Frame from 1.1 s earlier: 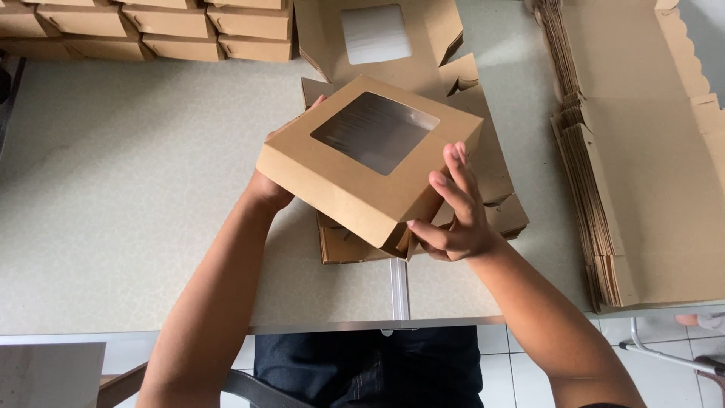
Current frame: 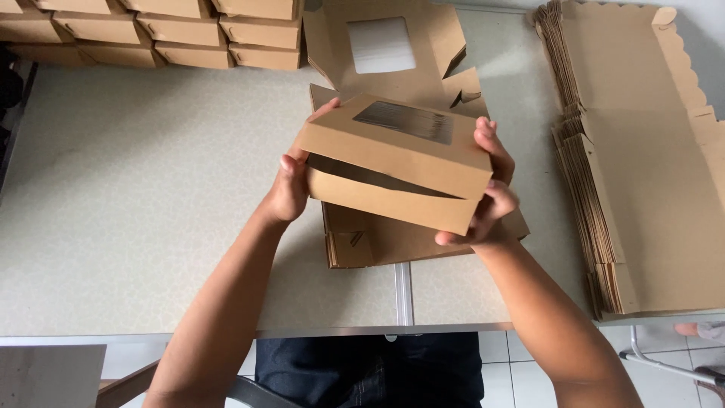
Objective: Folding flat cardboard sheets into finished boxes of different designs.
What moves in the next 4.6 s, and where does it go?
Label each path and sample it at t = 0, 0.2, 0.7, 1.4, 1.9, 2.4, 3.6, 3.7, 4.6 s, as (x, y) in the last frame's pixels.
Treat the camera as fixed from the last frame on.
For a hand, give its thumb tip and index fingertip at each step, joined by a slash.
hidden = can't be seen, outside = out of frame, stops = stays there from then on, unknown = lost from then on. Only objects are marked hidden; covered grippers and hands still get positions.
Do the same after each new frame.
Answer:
brown cardboard box with clear window lid: (397, 162) (405, 159) (401, 159) (408, 150) (401, 148) (402, 147) (400, 144) (400, 140) (381, 129)
left hand: (287, 161)/(338, 104) (320, 165)/(342, 107) (331, 149)/(331, 94) (334, 149)/(353, 111) (304, 134)/(338, 112) (331, 149)/(348, 120) (308, 135)/(328, 115) (309, 136)/(323, 112) (311, 151)/(320, 142)
right hand: (439, 247)/(480, 182) (483, 226)/(481, 168) (490, 188)/(472, 177) (481, 188)/(482, 183) (447, 240)/(464, 174) (440, 227)/(459, 186) (388, 226)/(421, 203) (386, 226)/(414, 209) (441, 169)/(462, 118)

